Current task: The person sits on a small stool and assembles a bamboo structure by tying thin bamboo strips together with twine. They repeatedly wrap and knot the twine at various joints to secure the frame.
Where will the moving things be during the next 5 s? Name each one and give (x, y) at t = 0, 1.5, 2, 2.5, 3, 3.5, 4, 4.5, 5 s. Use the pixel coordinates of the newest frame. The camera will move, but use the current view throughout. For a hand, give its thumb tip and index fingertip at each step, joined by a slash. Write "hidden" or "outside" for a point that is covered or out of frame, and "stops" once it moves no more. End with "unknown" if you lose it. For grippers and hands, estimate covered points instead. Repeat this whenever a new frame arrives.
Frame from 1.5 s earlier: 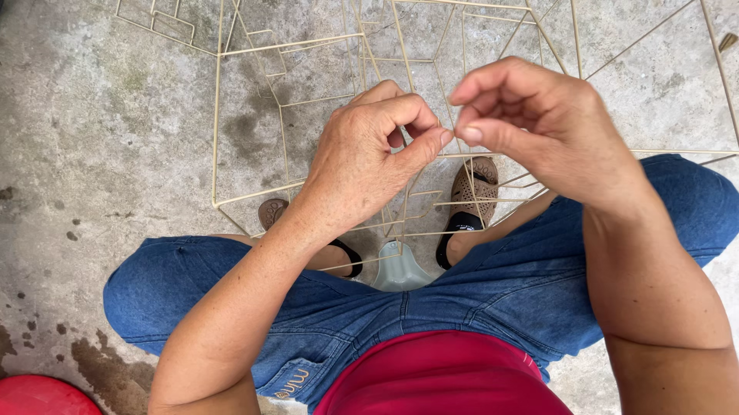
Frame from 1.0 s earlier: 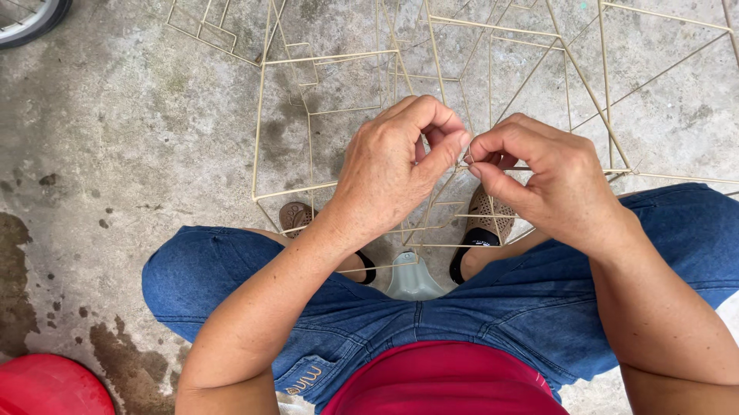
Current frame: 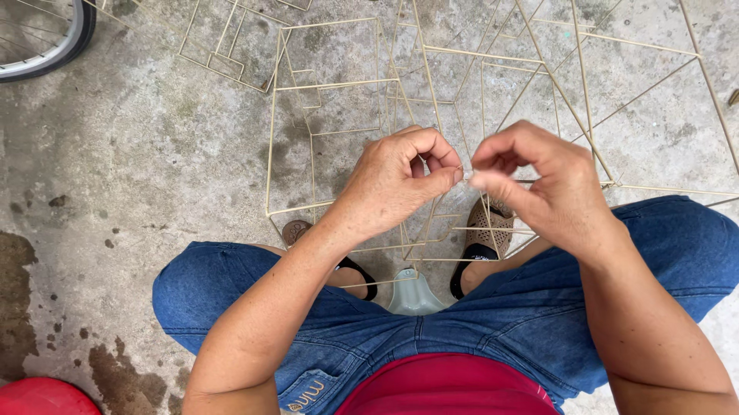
short piece of thin twine: (468, 175) (449, 178) (462, 181) (456, 177) (453, 167) (462, 172) (452, 172) stops
left hand: (459, 175)/(453, 171) (445, 167)/(441, 171) (463, 189)/(453, 184) (451, 176)/(444, 174) (456, 192)/(453, 183) (454, 184)/(446, 176) (448, 179)/(435, 184) (457, 182)/(451, 165) (441, 172)/(440, 174)
right hand: (468, 178)/(477, 154) (461, 181)/(460, 170) (454, 164)/(455, 156) (464, 188)/(473, 168) (447, 154)/(454, 150) (465, 171)/(470, 152) (456, 161)/(460, 157) (478, 171)/(470, 148) (471, 162)/(478, 155)

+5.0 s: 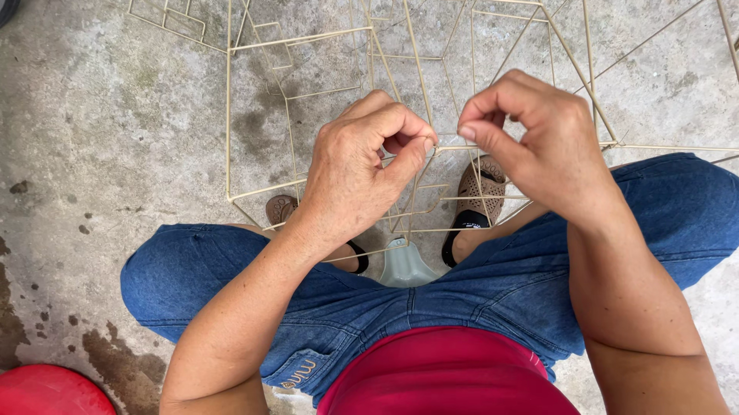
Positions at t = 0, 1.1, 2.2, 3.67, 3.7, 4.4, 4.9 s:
single bamboo box frame: (318, 113) (312, 117) (311, 115) (312, 118) (319, 116) outside outside
double bamboo box frame: (574, 83) (577, 83) (543, 45) (559, 57) (561, 58) (543, 81) (540, 84)
short piece of thin twine: (443, 136) (405, 139) hidden hidden hidden hidden hidden
left hand: (429, 142)/(428, 144) (395, 126)/(390, 127) (145, 173)/(129, 160) (299, 148)/(319, 149) (301, 145)/(320, 143) outside outside
right hand: (462, 128)/(469, 119) (456, 133)/(457, 141) (509, 122)/(499, 109) (521, 172)/(515, 149) (517, 176)/(511, 153) (436, 240)/(445, 225) (428, 255)/(431, 233)

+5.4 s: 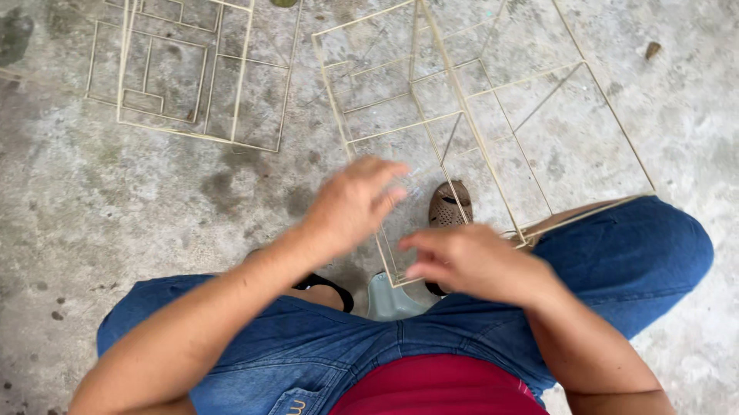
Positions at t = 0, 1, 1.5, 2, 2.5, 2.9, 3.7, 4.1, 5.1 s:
double bamboo box frame: (473, 127) (433, 152) (419, 160) stops
short piece of thin twine: hidden (460, 190) (433, 186) (441, 185) (437, 181) (438, 188) (423, 181) (437, 187) (439, 189)
left hand: (404, 194)/(404, 169) (285, 200)/(304, 204) (403, 209)/(406, 183) (439, 201)/(430, 196) (435, 187)/(430, 174) (435, 179)/(422, 174) (420, 183)/(414, 174) (436, 179)/(425, 177) (441, 206)/(425, 210)
right hand: (409, 271)/(404, 245) (478, 191)/(462, 177) (449, 180)/(441, 167) (448, 172)/(444, 162) (442, 193)/(449, 174) (441, 201)/(453, 180) (433, 177)/(435, 167) (437, 206)/(453, 189) (439, 170)/(441, 163)

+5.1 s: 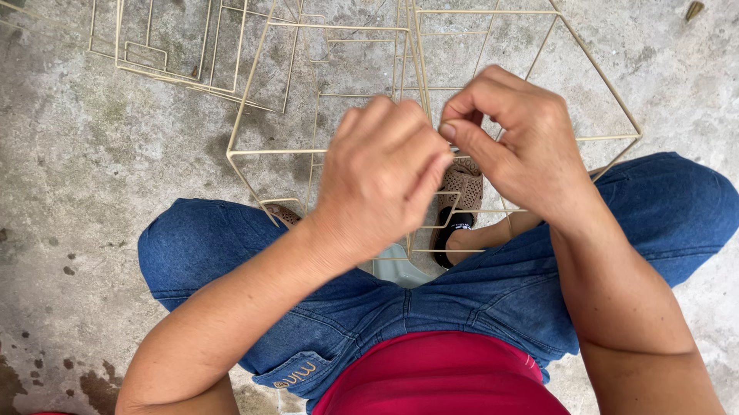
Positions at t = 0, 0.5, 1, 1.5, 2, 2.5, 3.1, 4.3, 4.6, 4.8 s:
short piece of thin twine: (448, 145) (446, 141) (448, 146) (449, 140) (457, 133) (444, 143) (438, 139) (445, 136) (439, 145) (428, 142)
left hand: (448, 162)/(431, 166) (442, 149)/(432, 134) (446, 138)/(432, 136) (451, 154)/(436, 152) (454, 145)/(442, 136) (442, 130)/(422, 137) (429, 147)/(422, 132) (434, 145)/(422, 150) (449, 159)/(434, 153) (422, 152)/(405, 128)
right hand: (449, 125)/(451, 118) (450, 133)/(456, 125) (447, 193)/(467, 153) (452, 123)/(463, 121) (470, 129)/(469, 118) (455, 145)/(464, 140) (460, 134)/(453, 124) (458, 118)/(469, 116) (421, 123)/(429, 117) (432, 136)/(432, 127)

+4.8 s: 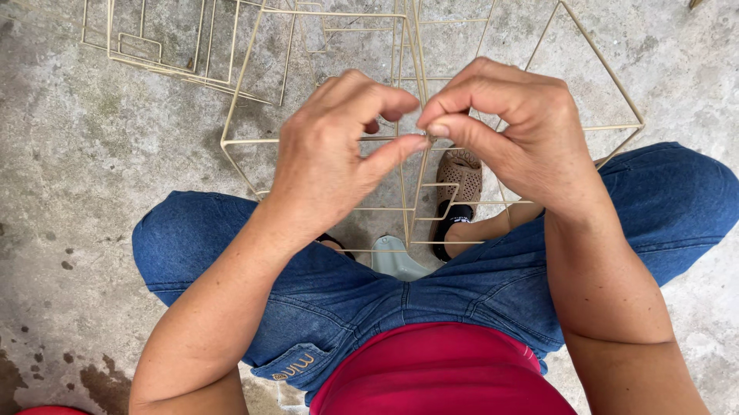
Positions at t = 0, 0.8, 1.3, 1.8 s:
short piece of thin twine: (426, 134) (441, 140) (422, 138) (425, 143)
left hand: (420, 144)/(402, 120) (437, 170)/(429, 163) (426, 150)/(408, 125) (415, 165)/(415, 164)
right hand: (430, 127)/(430, 119) (452, 126)/(466, 123) (432, 136)/(431, 125) (435, 140)/(438, 127)

